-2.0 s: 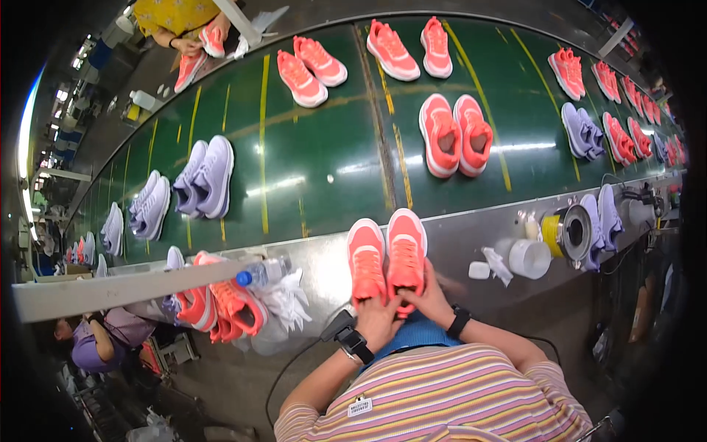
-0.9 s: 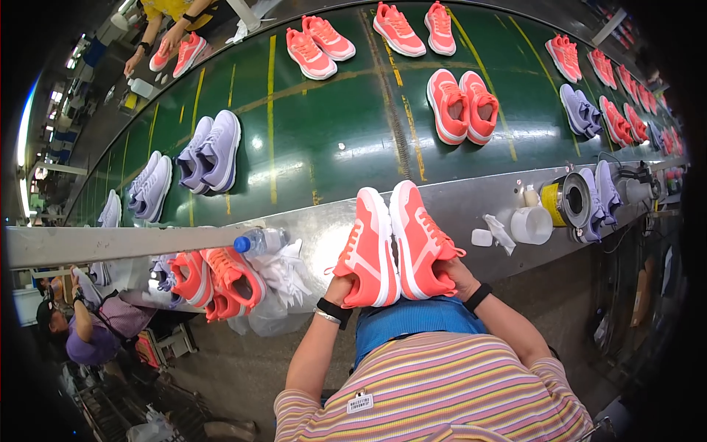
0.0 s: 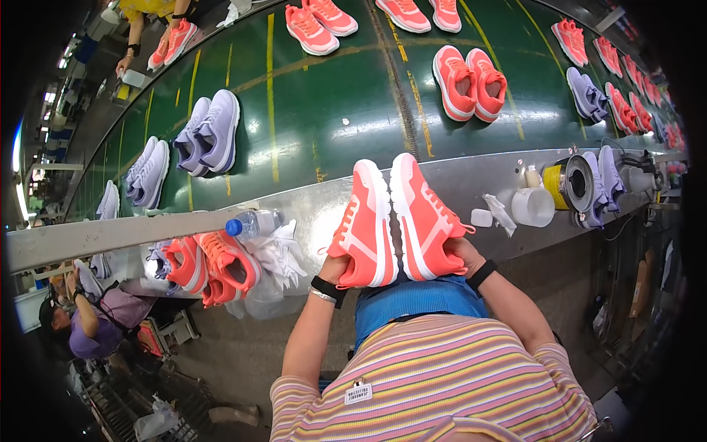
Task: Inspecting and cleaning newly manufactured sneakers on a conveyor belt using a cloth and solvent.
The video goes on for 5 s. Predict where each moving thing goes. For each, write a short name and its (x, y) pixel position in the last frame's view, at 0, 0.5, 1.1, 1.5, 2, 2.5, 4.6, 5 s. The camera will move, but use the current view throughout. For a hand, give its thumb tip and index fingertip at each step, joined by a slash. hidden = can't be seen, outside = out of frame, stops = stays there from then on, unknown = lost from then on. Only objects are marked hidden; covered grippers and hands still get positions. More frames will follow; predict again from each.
coral sneaker with white sole: (367, 229) (351, 230) (350, 224) (360, 235) (351, 242) (344, 246) (354, 99) (354, 99)
coral sneaker with white sole: (424, 221) (429, 219) (416, 216) (404, 224) (403, 229) (400, 230) (384, 80) (398, 81)
lavender sneaker with purple heel: (192, 136) (192, 136) (192, 136) (192, 136) (192, 136) (192, 136) (205, 129) (240, 160)
lavender sneaker with purple heel: (219, 131) (219, 131) (219, 131) (219, 131) (219, 131) (219, 131) (233, 121) (278, 134)
left hand: (353, 240)/(359, 227) (340, 253)/(340, 229) (346, 258)/(334, 224) (344, 239)/(336, 221) (334, 243)/(334, 232) (320, 236)/(334, 237) (237, 175)/(229, 157) (286, 202)/(274, 188)
right hand: (439, 238)/(428, 229) (444, 237)/(440, 205) (433, 249)/(439, 214) (419, 233)/(420, 204) (422, 227)/(417, 212) (423, 214)/(411, 212) (408, 112)/(422, 99) (363, 200)/(372, 169)

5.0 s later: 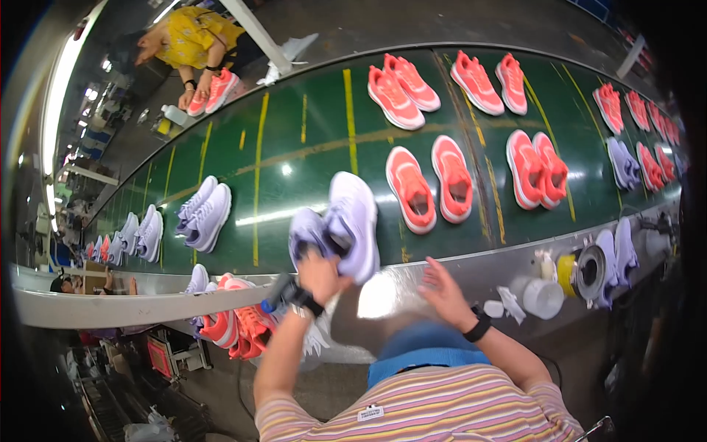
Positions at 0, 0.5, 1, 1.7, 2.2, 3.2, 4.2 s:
lavender sneaker with purple heel: (308, 241) (375, 301) (360, 299) stops
lavender sneaker with purple heel: (352, 225) (424, 305) (427, 308) (425, 301) (422, 298) stops
small white cloth: (510, 304) (510, 304) (513, 311) (433, 279) (434, 295) (445, 267) (477, 297)
left hand: (348, 283)/(337, 267) (402, 363)/(400, 334) (414, 333)/(410, 301) (420, 336)/(415, 304) (420, 337)/(414, 304) (417, 338)/(412, 306) (423, 343)/(417, 310)
right hand: (421, 290)/(430, 261) (414, 341)/(440, 302) (481, 304)/(487, 293) (432, 282)/(430, 278) (434, 296)/(433, 294) (442, 263)/(442, 261) (468, 309)/(471, 285)

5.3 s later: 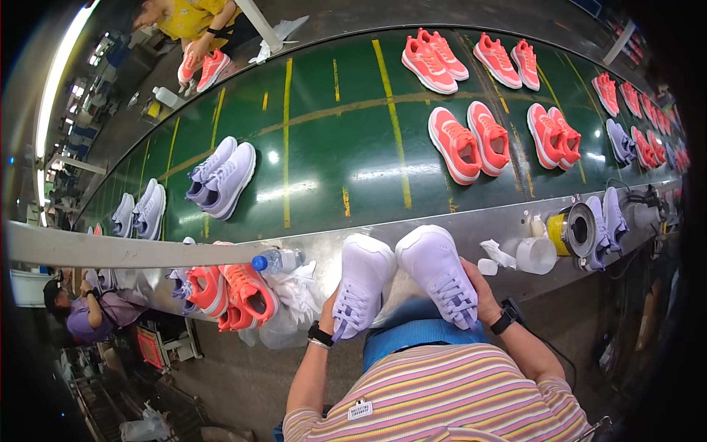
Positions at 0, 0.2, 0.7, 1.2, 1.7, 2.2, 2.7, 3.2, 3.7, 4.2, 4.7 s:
lavender sneaker with purple heel: (361, 285) (357, 290) (354, 299) (369, 272) (357, 276) (344, 263) (326, 244) (325, 245) (327, 270) (337, 297) (343, 302)
lavender sneaker with purple heel: (437, 273) (438, 277) (436, 281) (412, 254) (421, 256) (420, 239) (406, 229) (385, 231) (396, 237) stops
small white cloth: (498, 254) (498, 254) (498, 254) (498, 254) (498, 254) (498, 254) (498, 254) (498, 254) (469, 254) (328, 309) (298, 301)
left hand: (340, 294)/(349, 285) (330, 291)/(335, 280) (330, 309)/(319, 290) (366, 311)/(342, 279) (332, 277)/(343, 276) (312, 263)/(335, 266) (301, 249)/(321, 241) (301, 251)/(323, 242) (305, 277)/(318, 270) (316, 305)/(336, 298) (326, 310)/(342, 304)
right hand: (454, 291)/(458, 260) (456, 296)/(462, 263) (458, 298)/(463, 267) (428, 296)/(435, 252) (432, 256)/(433, 243) (441, 223)/(429, 232) (430, 214)/(411, 216) (404, 225)/(384, 226) (471, 250)/(471, 244) (357, 314)/(356, 308) (335, 304)/(339, 304)

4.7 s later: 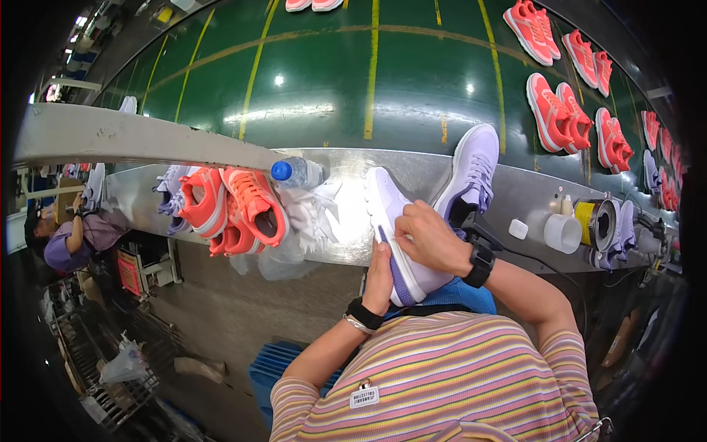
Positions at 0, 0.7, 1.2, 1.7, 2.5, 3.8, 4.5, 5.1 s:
lavender sneaker with purple heel: (398, 236) (401, 238) (398, 239) (399, 242) (389, 219) (385, 197) (397, 202) (387, 200)
small white cloth: (398, 238) (403, 258) (405, 281) (378, 234) (456, 244) (446, 265) (432, 278) (434, 265)
left hand: (378, 245)/(391, 238) (384, 249)/(386, 236) (376, 251)/(385, 242) (380, 250)/(386, 240) (360, 238)/(383, 227) (372, 222)/(392, 211) (379, 222)/(396, 210) (378, 225)/(385, 209)
right hand: (403, 241)/(408, 241) (407, 253)/(413, 254) (406, 271)/(407, 268) (383, 222)/(385, 223) (456, 261)/(457, 255) (423, 252)/(427, 248) (429, 272)/(431, 266) (425, 256)/(428, 251)

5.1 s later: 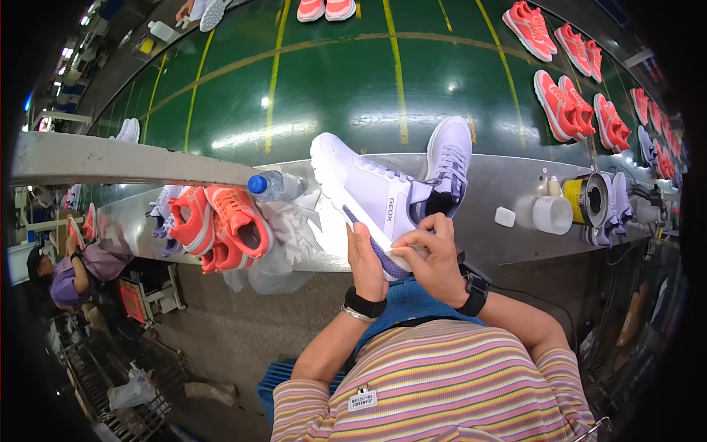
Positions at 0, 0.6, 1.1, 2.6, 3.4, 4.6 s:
lavender sneaker with purple heel: (366, 202) (368, 207) (360, 211) (363, 196) (420, 174) (420, 174)
lavender sneaker with purple heel: (446, 166) (446, 166) (446, 166) (449, 194) (424, 200) hidden
small white cloth: (407, 255) (401, 239) hidden (516, 189) (516, 189) (460, 208)
left hand: (355, 226)/(363, 210) (355, 231)/(359, 214) (345, 229)/(362, 214) (336, 222)/(344, 217) (423, 223)/(423, 209) unknown
right hand: (404, 250)/(406, 245) (410, 242)/(408, 239) (396, 207)/(396, 204) (466, 214)/(457, 206) (492, 214)/(489, 189) (448, 214)/(451, 215)

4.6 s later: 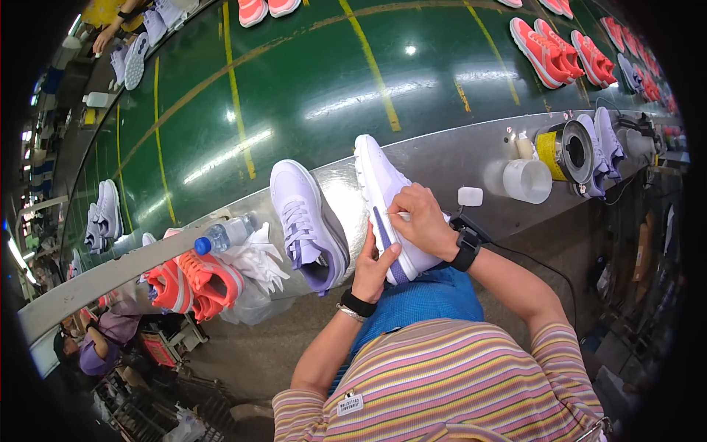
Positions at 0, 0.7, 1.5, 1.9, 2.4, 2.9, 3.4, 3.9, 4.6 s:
lavender sneaker with purple heel: (307, 225) (307, 225) (307, 225) (307, 225) (307, 225) (307, 225) (307, 225) (289, 213) (311, 251)
lavender sneaker with purple heel: hidden (381, 207) (346, 216) (337, 215) (339, 224) (346, 232) (363, 230) (369, 217) (379, 203)
small white cloth: (400, 217) (470, 243) (422, 237) (375, 250) (380, 186) (402, 144) (444, 168) stops
right hand: (394, 220)/(398, 221) (470, 234)/(468, 229) (417, 229)/(418, 225) (371, 255)/(374, 248) (373, 188)/(377, 185) (404, 146)/(405, 144) (419, 240)/(410, 223) (391, 308)/(375, 284) unknown

